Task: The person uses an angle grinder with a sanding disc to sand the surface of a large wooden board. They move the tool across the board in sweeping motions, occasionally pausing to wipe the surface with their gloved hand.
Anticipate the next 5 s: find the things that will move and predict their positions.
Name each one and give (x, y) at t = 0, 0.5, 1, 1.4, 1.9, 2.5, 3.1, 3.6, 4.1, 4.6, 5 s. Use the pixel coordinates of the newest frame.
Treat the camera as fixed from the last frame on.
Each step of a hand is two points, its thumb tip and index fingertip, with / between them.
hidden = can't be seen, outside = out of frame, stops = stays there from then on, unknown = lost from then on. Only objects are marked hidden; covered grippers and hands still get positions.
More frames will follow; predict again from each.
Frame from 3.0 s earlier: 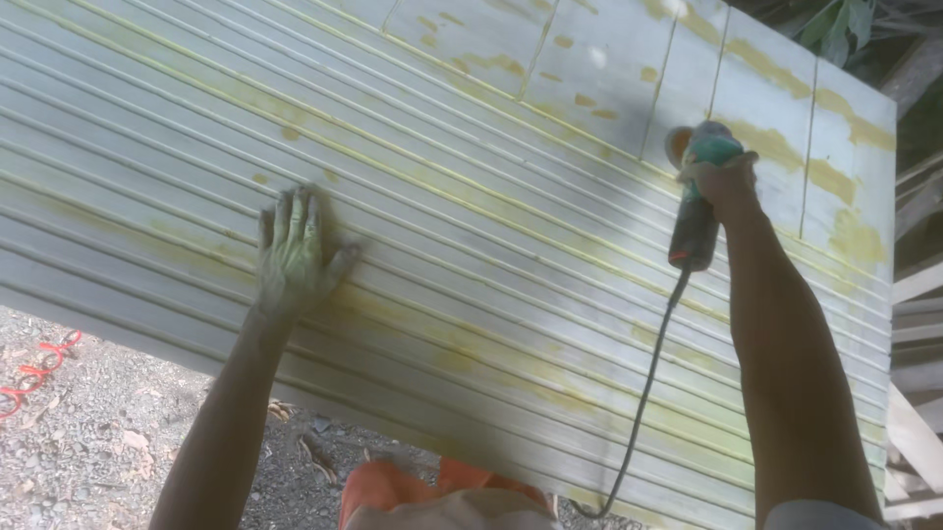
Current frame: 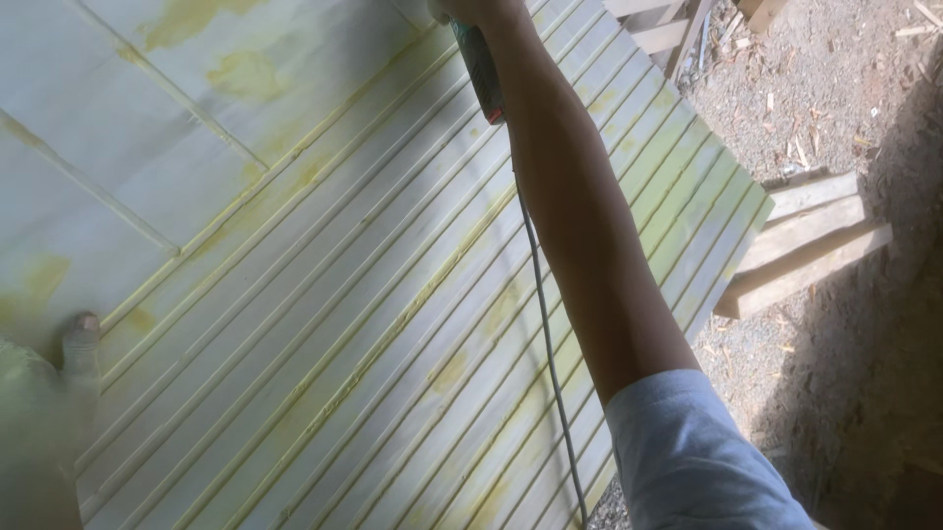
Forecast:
teal corded angle grinder with sanding disc: hidden (361, 55) (482, 0) (466, 0) (404, 21) outside outside outside outside (163, 92) outside

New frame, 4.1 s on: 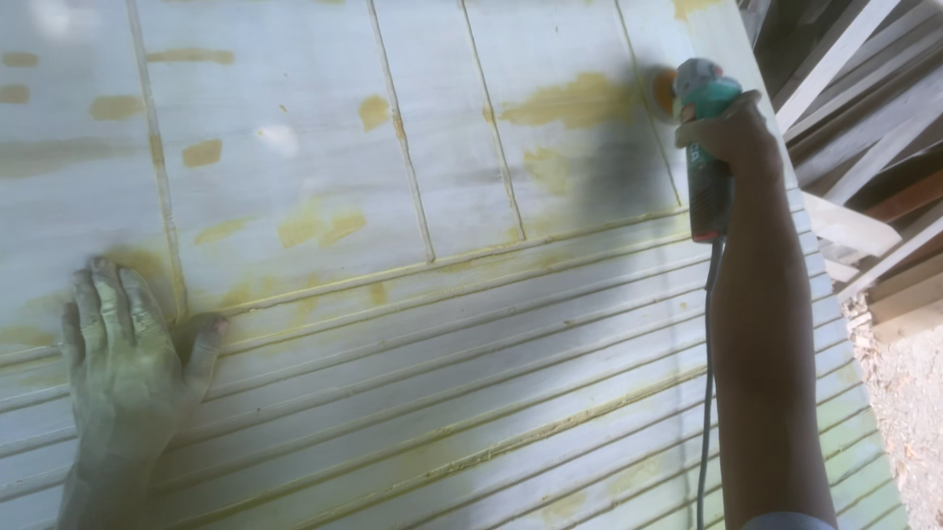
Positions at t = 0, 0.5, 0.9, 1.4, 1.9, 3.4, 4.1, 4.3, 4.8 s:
teal corded angle grinder with sanding disc: (709, 146) (512, 155) (682, 142) (704, 128) (665, 142) (562, 152) (599, 163) (578, 182) (574, 200)
left hand: (216, 320)/(121, 274) (167, 271)/(47, 215) (153, 256)/(34, 203) (151, 256)/(29, 202) (139, 258)/(28, 202) (144, 257)/(41, 201) (135, 256)/(34, 200) stops
right hand: (674, 134)/(744, 97) (487, 138)/(541, 87) (649, 128)/(712, 87) (675, 123)/(749, 81) (628, 142)/(696, 85) (529, 135)/(593, 89) (563, 150)/(623, 106) (552, 176)/(605, 128) (543, 195)/(595, 150)

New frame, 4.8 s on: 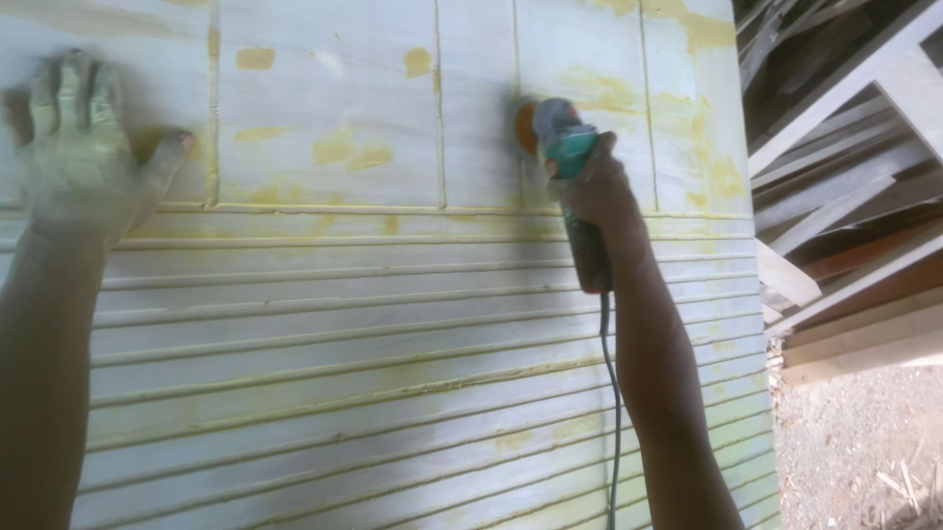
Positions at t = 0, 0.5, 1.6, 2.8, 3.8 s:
teal corded angle grinder with sanding disc: (576, 190) (679, 204) (623, 154) (331, 139) (322, 122)
left hand: (187, 144)/(102, 71) (188, 141)/(103, 72) (179, 139)/(96, 68) (142, 182)/(58, 95) outside
right hand: (552, 179)/(601, 151) (659, 192)/(721, 170) (601, 150)/(671, 122) (274, 110)/(368, 61) (260, 99)/(353, 51)

